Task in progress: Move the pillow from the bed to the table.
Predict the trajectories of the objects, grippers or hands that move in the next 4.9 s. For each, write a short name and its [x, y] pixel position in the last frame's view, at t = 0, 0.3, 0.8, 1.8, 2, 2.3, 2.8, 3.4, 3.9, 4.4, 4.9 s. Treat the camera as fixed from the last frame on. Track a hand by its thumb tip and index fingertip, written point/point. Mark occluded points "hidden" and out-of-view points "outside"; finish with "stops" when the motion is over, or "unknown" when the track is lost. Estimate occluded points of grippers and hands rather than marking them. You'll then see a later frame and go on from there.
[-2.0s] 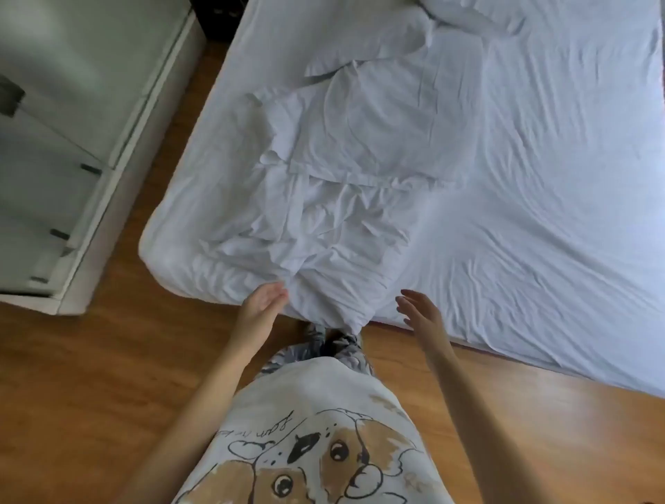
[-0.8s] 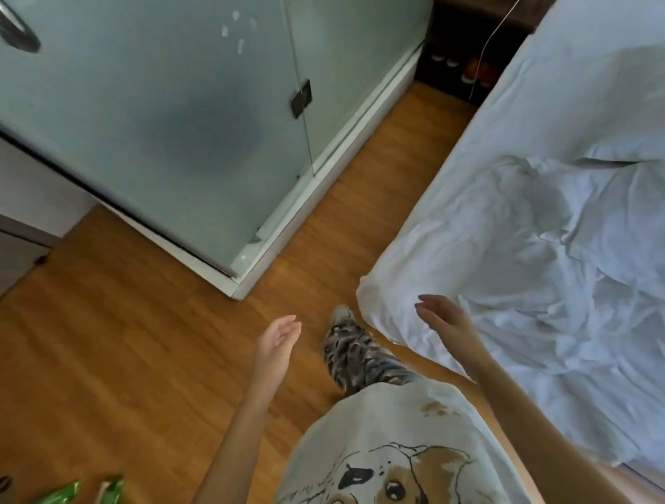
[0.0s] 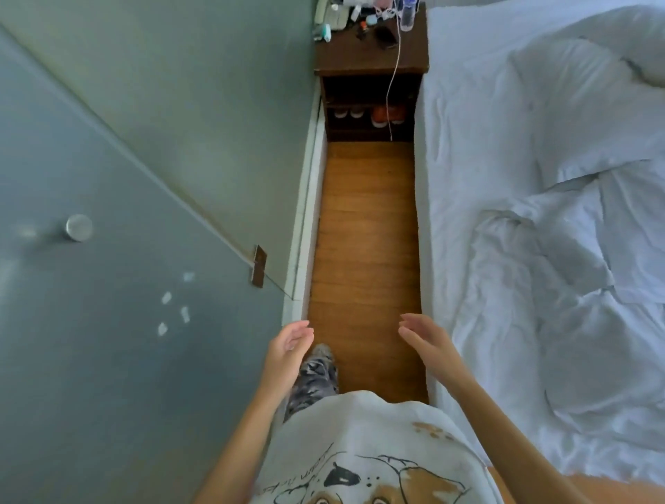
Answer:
white pillow: [592, 109] [592, 109] [592, 109] [592, 109] [592, 109] [592, 109] [593, 102] [593, 105] [530, 82] [514, 104] [519, 79]
left hand: [314, 332]/[314, 323] [319, 230]/[320, 228] [364, 114]/[364, 117] outside outside [542, 18]/[546, 19] [573, 69]/[591, 53] [590, 64]/[576, 64] [540, 35]/[526, 41] [522, 56]/[527, 42] [528, 29]/[523, 24]
right hand: [400, 324]/[399, 314] [395, 250]/[397, 244] [444, 115]/[445, 112] [520, 7]/[526, 13] [544, 18]/[548, 26] [570, 46]/[584, 59] [588, 108]/[628, 105] [611, 107]/[609, 116] [545, 84]/[532, 101] [525, 123]/[532, 153] [534, 103]/[533, 120]

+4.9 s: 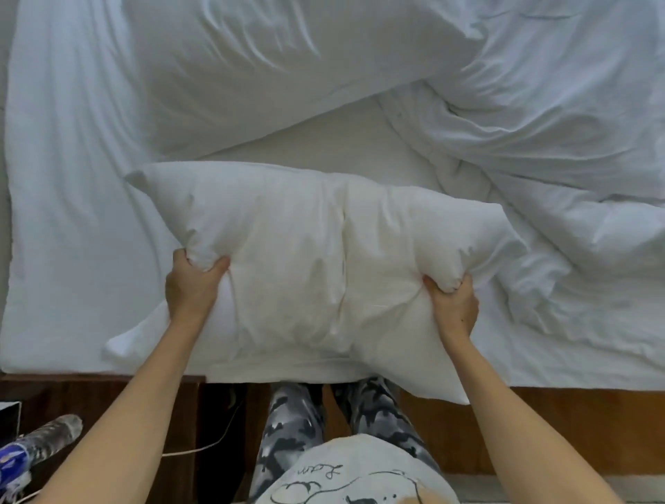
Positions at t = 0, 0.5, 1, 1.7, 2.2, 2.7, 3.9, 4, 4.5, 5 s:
white pillow: [327, 270] [425, 411] outside outside outside outside outside outside outside outside
left hand: [228, 255]/[198, 255] [308, 372]/[274, 359] outside outside outside outside outside outside outside outside
right hand: [427, 272]/[451, 273] [592, 482]/outside outside outside outside outside outside outside outside outside

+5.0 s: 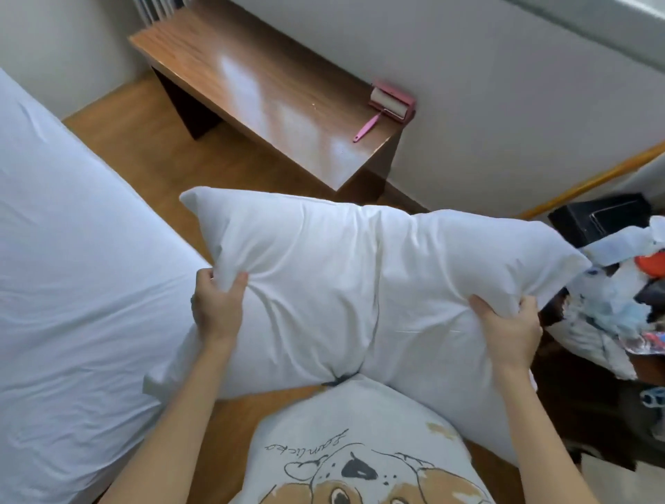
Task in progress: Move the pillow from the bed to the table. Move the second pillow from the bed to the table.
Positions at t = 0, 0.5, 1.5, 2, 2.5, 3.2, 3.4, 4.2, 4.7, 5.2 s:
white pillow: [364, 301] [295, 161] [160, 34] [191, 7] [223, 19] [223, 19] [223, 19] hidden hidden hidden
left hand: [244, 270]/[224, 275] [187, 148]/[175, 161] outside outside outside [190, 14]/[199, 20] [209, 51]/[218, 58] [349, 223]/[353, 234] [333, 458]/[328, 471] outside
right hand: [474, 295]/[502, 308] [351, 85]/[368, 87] outside outside outside [185, 38]/[197, 50] [196, 77]/[206, 88] [274, 254]/[277, 264] [236, 443]/[232, 453] outside

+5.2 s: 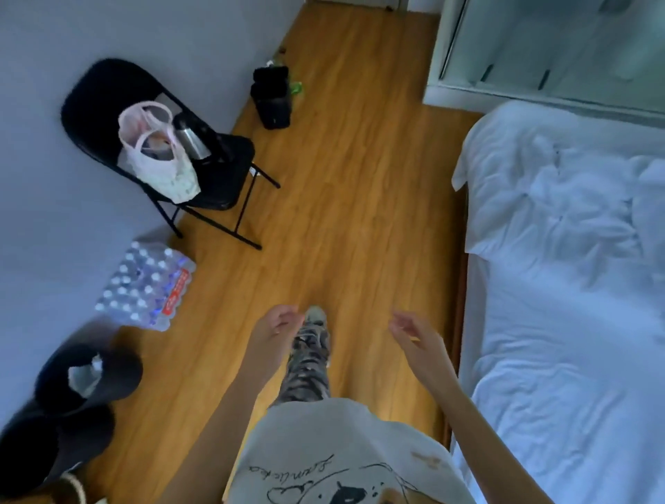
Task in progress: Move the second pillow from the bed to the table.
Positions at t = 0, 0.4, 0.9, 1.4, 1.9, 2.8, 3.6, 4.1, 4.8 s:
left hand: [301, 316]/[302, 307] [354, 126]/[359, 123] [435, 22]/[441, 18] outside outside outside outside outside outside
right hand: [391, 326]/[390, 314] [427, 154]/[429, 152] [480, 52]/[480, 56] outside outside outside outside outside outside

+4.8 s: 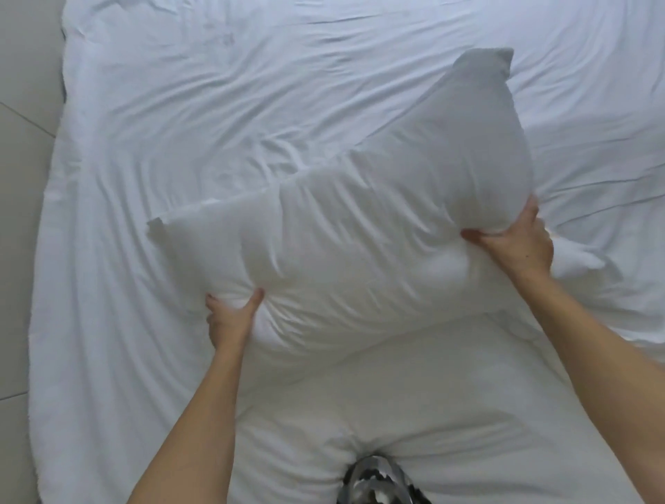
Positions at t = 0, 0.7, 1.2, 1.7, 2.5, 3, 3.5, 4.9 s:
white pillow: [369, 239] [490, 461] outside outside outside outside outside outside
left hand: [262, 291]/[214, 301] [414, 480]/[373, 486] outside outside outside outside outside outside
right hand: [465, 230]/[529, 203] outside outside outside unknown

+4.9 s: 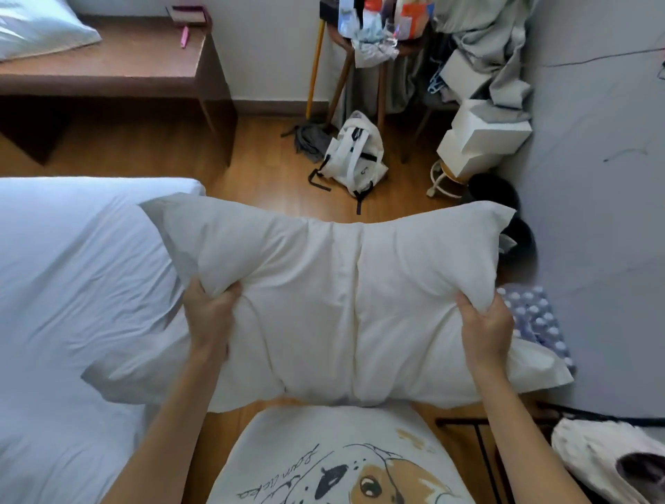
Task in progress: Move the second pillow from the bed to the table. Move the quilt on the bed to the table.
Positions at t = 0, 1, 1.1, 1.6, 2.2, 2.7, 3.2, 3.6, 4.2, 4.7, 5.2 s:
white pillow: [343, 310] [250, 13] outside outside outside outside outside outside outside outside hidden
left hand: [239, 279]/[225, 270] [187, 21]/[172, 14] [170, 2]/outside outside outside outside outside outside outside [72, 7]/[90, 9] [149, 39]/[161, 47]
right hand: [456, 288]/[467, 283] outside outside outside outside outside outside outside outside [69, 18]/[90, 25] [127, 57]/[142, 70]

